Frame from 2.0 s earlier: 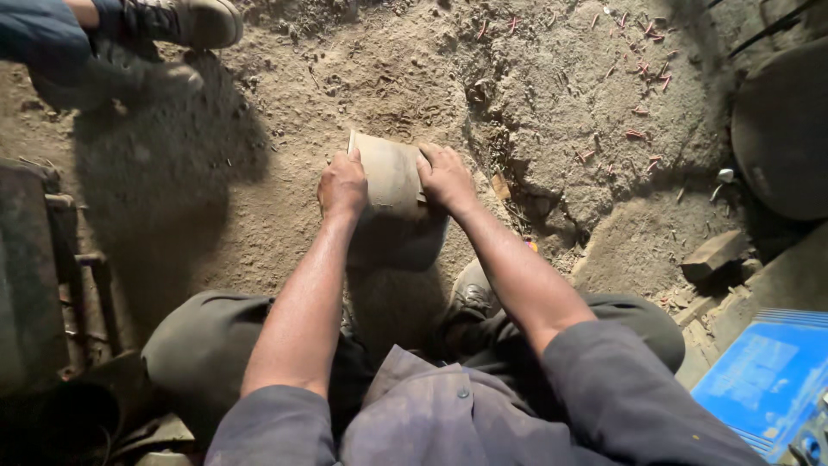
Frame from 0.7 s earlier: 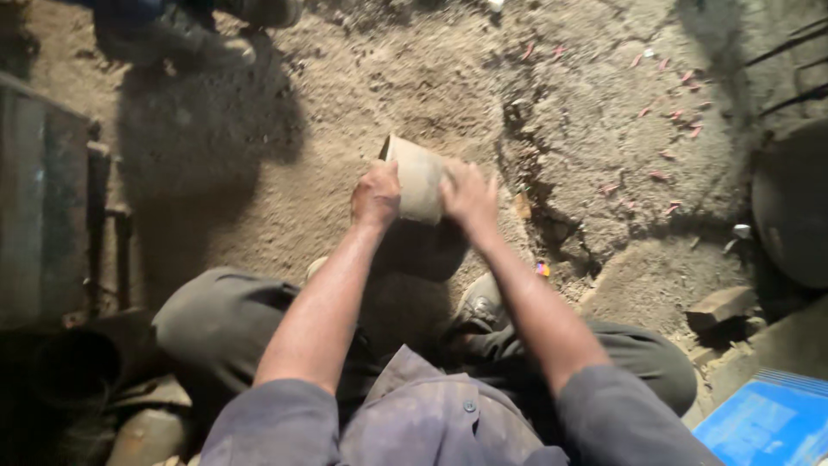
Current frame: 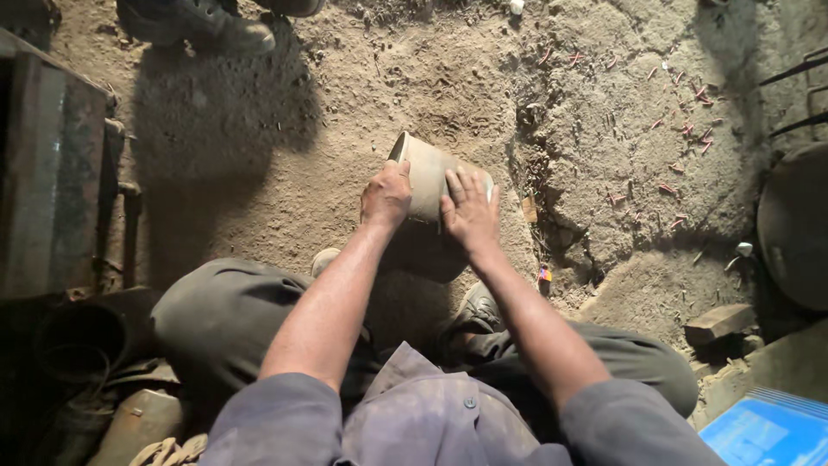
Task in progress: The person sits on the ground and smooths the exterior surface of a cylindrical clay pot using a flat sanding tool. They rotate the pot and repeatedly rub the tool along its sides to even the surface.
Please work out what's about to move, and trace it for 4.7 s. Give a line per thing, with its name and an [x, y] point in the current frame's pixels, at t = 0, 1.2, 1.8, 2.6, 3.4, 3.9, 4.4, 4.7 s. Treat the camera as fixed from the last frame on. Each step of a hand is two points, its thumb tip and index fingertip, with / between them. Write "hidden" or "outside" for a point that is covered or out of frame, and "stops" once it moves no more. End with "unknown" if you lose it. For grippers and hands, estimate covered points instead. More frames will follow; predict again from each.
left hand: [406, 165]/[397, 174] [403, 167]/[397, 175] [404, 169]/[398, 179] [407, 170]/[397, 180] [410, 169]/[404, 178] [412, 174]/[403, 185] [415, 180]/[409, 188] [414, 183]/[410, 191]
right hand: [446, 180]/[455, 155] [470, 174]/[469, 167] [461, 185]/[469, 167] [470, 183]/[470, 173] [469, 180]/[472, 171] [448, 182]/[457, 166] [441, 188]/[448, 172] [435, 193]/[447, 170]

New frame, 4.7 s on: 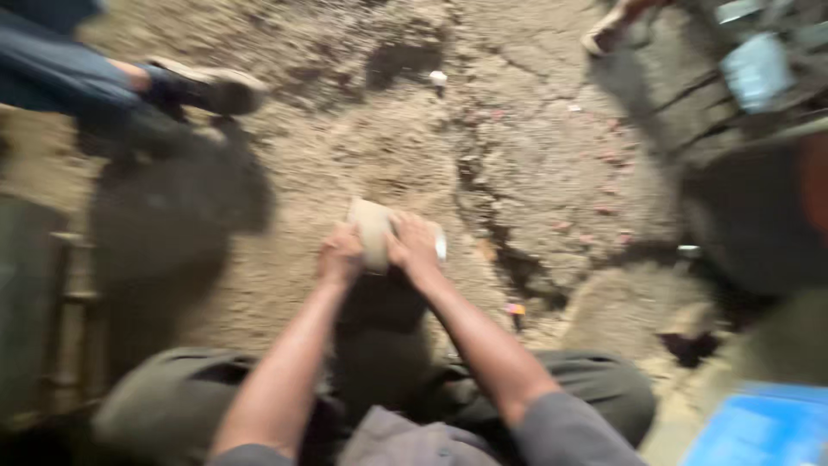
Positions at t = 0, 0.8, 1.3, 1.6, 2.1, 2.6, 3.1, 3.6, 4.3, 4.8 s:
right hand: [391, 240]/[400, 218] [394, 240]/[399, 224] [380, 237]/[388, 215] [373, 237]/[380, 224] [376, 236]/[382, 213] [385, 236]/[394, 218] [405, 241]/[413, 220] [415, 240]/[422, 223] [423, 251]/[428, 230] [422, 242]/[424, 227]

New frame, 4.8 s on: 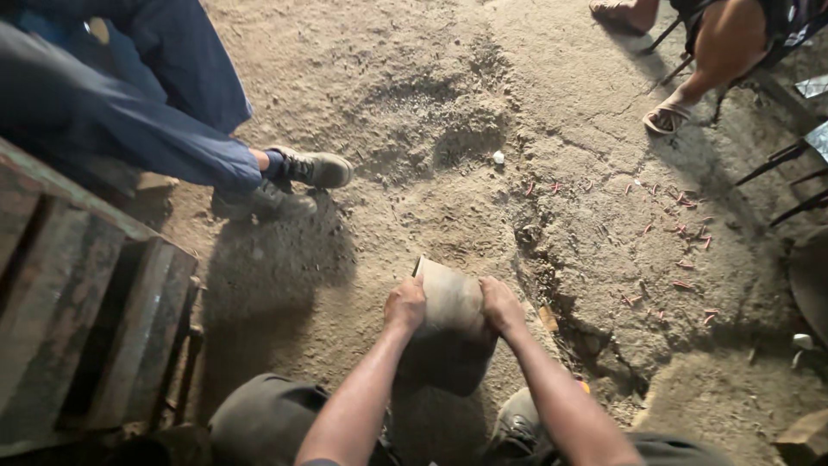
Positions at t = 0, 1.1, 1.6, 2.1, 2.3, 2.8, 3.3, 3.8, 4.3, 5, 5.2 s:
right hand: [474, 303]/[476, 289] [468, 294]/[471, 282] [462, 292]/[462, 283] [470, 299]/[474, 289] [470, 301]/[475, 285] [454, 293]/[457, 279] [440, 296]/[445, 282] [443, 299]/[451, 280] [444, 294]/[450, 277] [442, 294]/[448, 273] [445, 303]/[451, 276]

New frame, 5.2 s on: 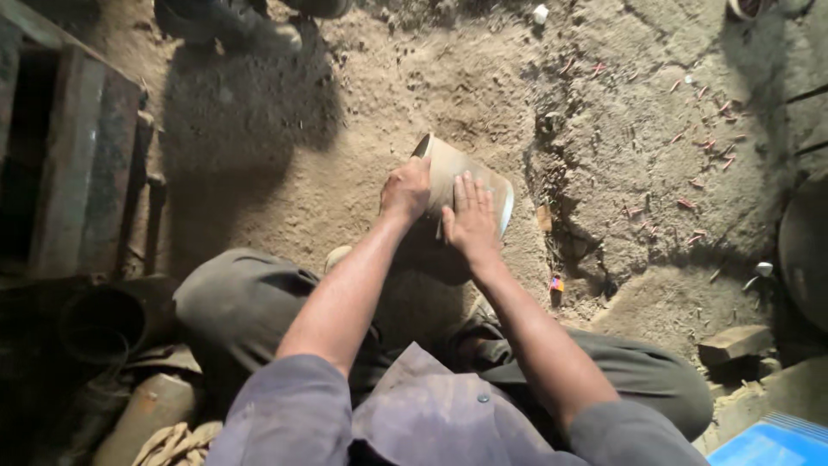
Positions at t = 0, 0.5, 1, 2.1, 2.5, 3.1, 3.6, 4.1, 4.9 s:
right hand: [454, 194]/[467, 165] [460, 178]/[472, 159] [468, 177]/[470, 166] [475, 180]/[478, 173] [486, 185]/[485, 187] [492, 192]/[495, 176] [483, 184]/[482, 181] [453, 175]/[461, 162] [431, 165]/[441, 143]

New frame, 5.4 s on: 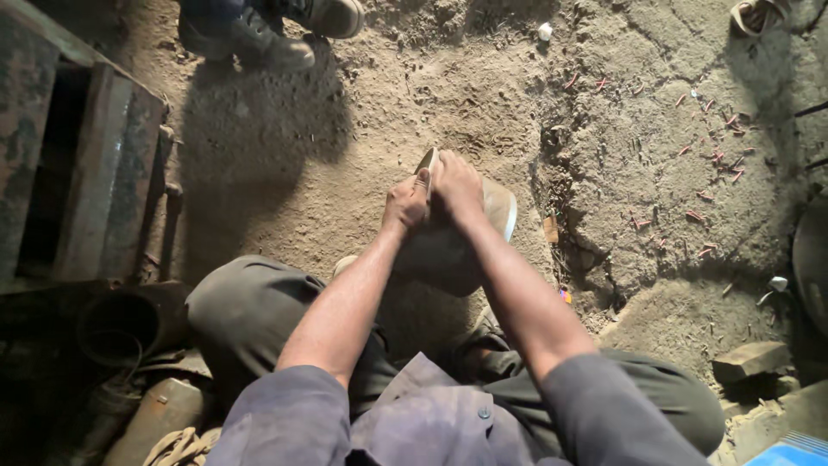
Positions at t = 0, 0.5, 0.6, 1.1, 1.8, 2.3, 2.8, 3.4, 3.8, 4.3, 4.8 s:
flat gray sanding piece: hidden hidden hidden hidden hidden hidden hidden [494, 232] [503, 217] hidden hidden
left hand: [426, 172]/[429, 189] [427, 172]/[430, 185] [426, 170]/[429, 184] [424, 194]/[421, 212] [436, 177]/[429, 198] [432, 186]/[423, 201] [430, 184]/[422, 197] [423, 196]/[413, 208] stops
right hand: [432, 181]/[438, 170] [435, 190]/[441, 180] [436, 192]/[444, 170] [445, 174]/[449, 158] [477, 203]/[482, 190] [487, 214]/[497, 196] [485, 224]/[500, 210] [492, 219]/[488, 219] [495, 207]/[485, 205] [474, 200]/[480, 188] [463, 183]/[467, 174]

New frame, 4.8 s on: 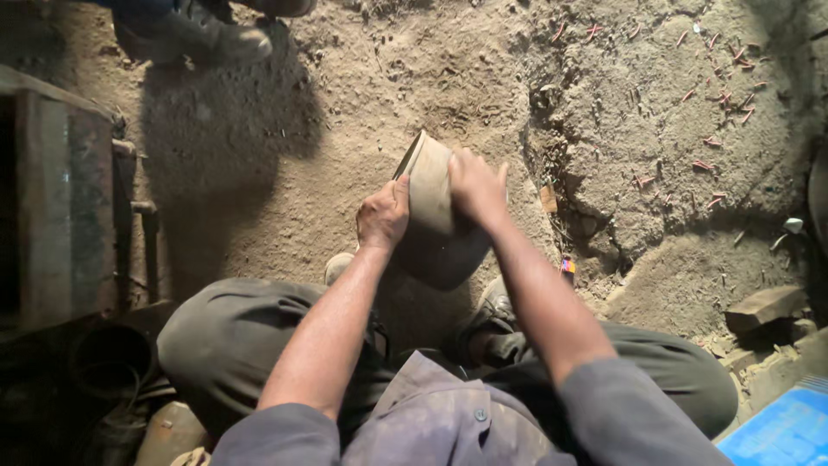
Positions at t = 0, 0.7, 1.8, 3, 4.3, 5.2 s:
beige cylindrical pot: [445, 211] [443, 212] [484, 212] [532, 161] [518, 166] [479, 213]
flat gray sanding piece: hidden hidden [599, 214] [589, 213] [495, 133] [412, 162]
left hand: [402, 178]/[400, 195] [403, 176]/[405, 185] [505, 169]/[496, 174] [541, 222]/[539, 207] [479, 171]/[494, 145] [399, 186]/[412, 154]
right hand: [447, 161]/[451, 150] [435, 177]/[445, 149] [595, 225]/[603, 213] [591, 221]/[600, 208] [531, 199]/[514, 183] [539, 197]/[537, 197]

